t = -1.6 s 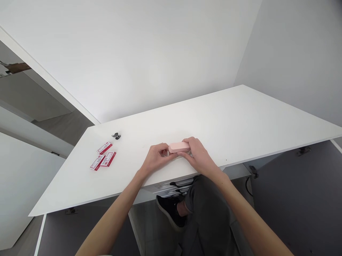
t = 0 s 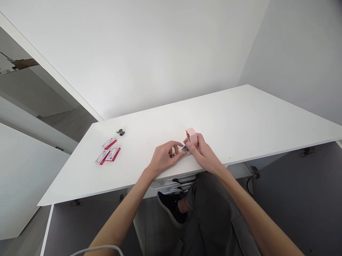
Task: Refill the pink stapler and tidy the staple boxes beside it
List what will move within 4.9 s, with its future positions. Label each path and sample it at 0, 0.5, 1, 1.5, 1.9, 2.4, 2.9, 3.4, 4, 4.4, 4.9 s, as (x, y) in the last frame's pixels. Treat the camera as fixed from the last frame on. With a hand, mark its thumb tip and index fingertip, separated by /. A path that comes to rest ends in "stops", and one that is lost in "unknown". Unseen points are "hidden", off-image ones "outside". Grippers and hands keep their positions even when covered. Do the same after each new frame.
red and white staple box: (113, 154) (113, 154) (116, 156) (141, 162) (153, 165) (152, 160) (147, 160) (147, 158) (149, 156) (147, 163) (127, 153)
left hand: (185, 153)/(183, 147) (157, 147)/(156, 142) (120, 155)/(114, 155) (143, 165)/(139, 156) (158, 169)/(151, 155) (152, 165)/(149, 154) (144, 162)/(147, 156) (143, 161)/(146, 156) (140, 161)/(142, 163) (141, 169)/(141, 169) (121, 156)/(123, 159)
right hand: (188, 143)/(187, 138) (203, 135)/(195, 131) (202, 138)/(197, 130) (198, 162)/(192, 160) (170, 170)/(167, 161) (162, 159)/(163, 153) (159, 163)/(147, 165) (157, 159)/(147, 162) (156, 154)/(158, 152) (153, 160)/(151, 156) (188, 151)/(183, 151)

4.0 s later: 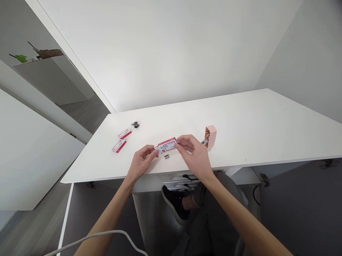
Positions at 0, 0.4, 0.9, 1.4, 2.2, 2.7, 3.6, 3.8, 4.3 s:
red and white staple box: (167, 146) (163, 153) (142, 142) (130, 143) stops
small strip of staples: (167, 156) (167, 156) (167, 156) (167, 156) (183, 144) (193, 137) (205, 140) (206, 140) hidden
left hand: (158, 150)/(158, 152) (159, 157)/(157, 158) (139, 143)/(139, 147) (155, 155)/(153, 152) (182, 143)/(182, 143) (192, 138)/(192, 137) (202, 142)/(203, 140) (203, 143)/(202, 141) (205, 145)/(202, 142)
right hand: (176, 144)/(177, 142) (172, 150)/(170, 145) (211, 143)/(205, 143) (230, 131)/(228, 130) (226, 135)/(221, 134) stops

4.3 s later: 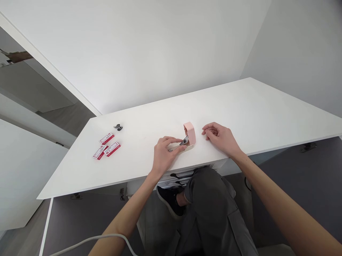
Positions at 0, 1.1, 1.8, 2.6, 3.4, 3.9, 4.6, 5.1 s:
pink stapler: (186, 139) (183, 145) (182, 146) (189, 131) (185, 135) stops
red and white staple box: (112, 149) (112, 149) (113, 149) (172, 137) (174, 143) (176, 149) stops
red and white staple box: (100, 152) (100, 152) (100, 152) (100, 152) (100, 152) (101, 151) (159, 145) (177, 141)
left hand: (185, 146)/(183, 143) (169, 154)/(183, 141) (127, 151)/(119, 139) (175, 146)/(179, 139) (181, 154)/(179, 132) (110, 153)/(99, 147) (161, 152)/(161, 144) (177, 148)/(175, 132)
right hand: (207, 131)/(203, 131) (207, 132)/(204, 132) (186, 148)/(182, 138) (186, 137)/(189, 129) (185, 138)/(186, 133) (193, 130)/(189, 132) stops

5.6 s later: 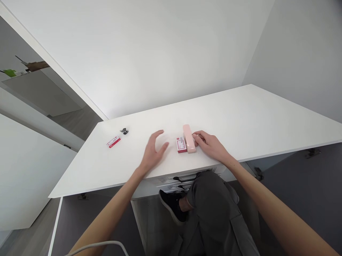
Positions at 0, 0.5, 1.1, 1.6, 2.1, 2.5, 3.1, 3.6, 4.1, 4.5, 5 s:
red and white staple box: (114, 142) (117, 140) (146, 144) (169, 143) (181, 142) stops
black binder clips: (125, 131) (125, 131) (125, 131) (125, 131) (125, 131) (125, 131) (132, 131) (174, 133) (180, 132) stops
left hand: (167, 143)/(163, 132) (122, 144)/(118, 139) (151, 152)/(153, 143) (171, 149)/(167, 136) (185, 150)/(175, 132) (162, 136)/(159, 128) (136, 134)/(136, 130) (168, 141)/(173, 125) (173, 139)/(175, 124) (171, 141)/(174, 124) (131, 140)/(133, 133)
right hand: (195, 135)/(192, 139) (195, 135)/(193, 140) (195, 136)/(193, 140) (195, 136)/(193, 140) (195, 136)/(192, 139) (195, 136)/(193, 140) (195, 136)/(193, 141) (195, 136)/(193, 140) (195, 136)/(193, 140) (195, 135)/(192, 139) (181, 147)/(178, 144)

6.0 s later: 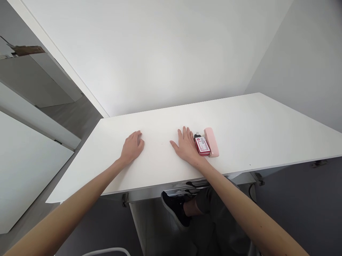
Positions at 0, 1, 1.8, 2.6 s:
pink stapler: (212, 142) (255, 128) (263, 127) (263, 127)
red and white staple box: (204, 154) (249, 140) (256, 140) (256, 140)
red and white staple box: (204, 151) (248, 137) (255, 137) (255, 137)
red and white staple box: (203, 145) (247, 132) (255, 132) (255, 132)
black binder clips: (197, 136) (233, 124) (241, 124) (241, 124)
right hand: (172, 141)/(179, 130) (212, 128)/(214, 120) (221, 128)/(222, 120) (221, 129)/(220, 124)

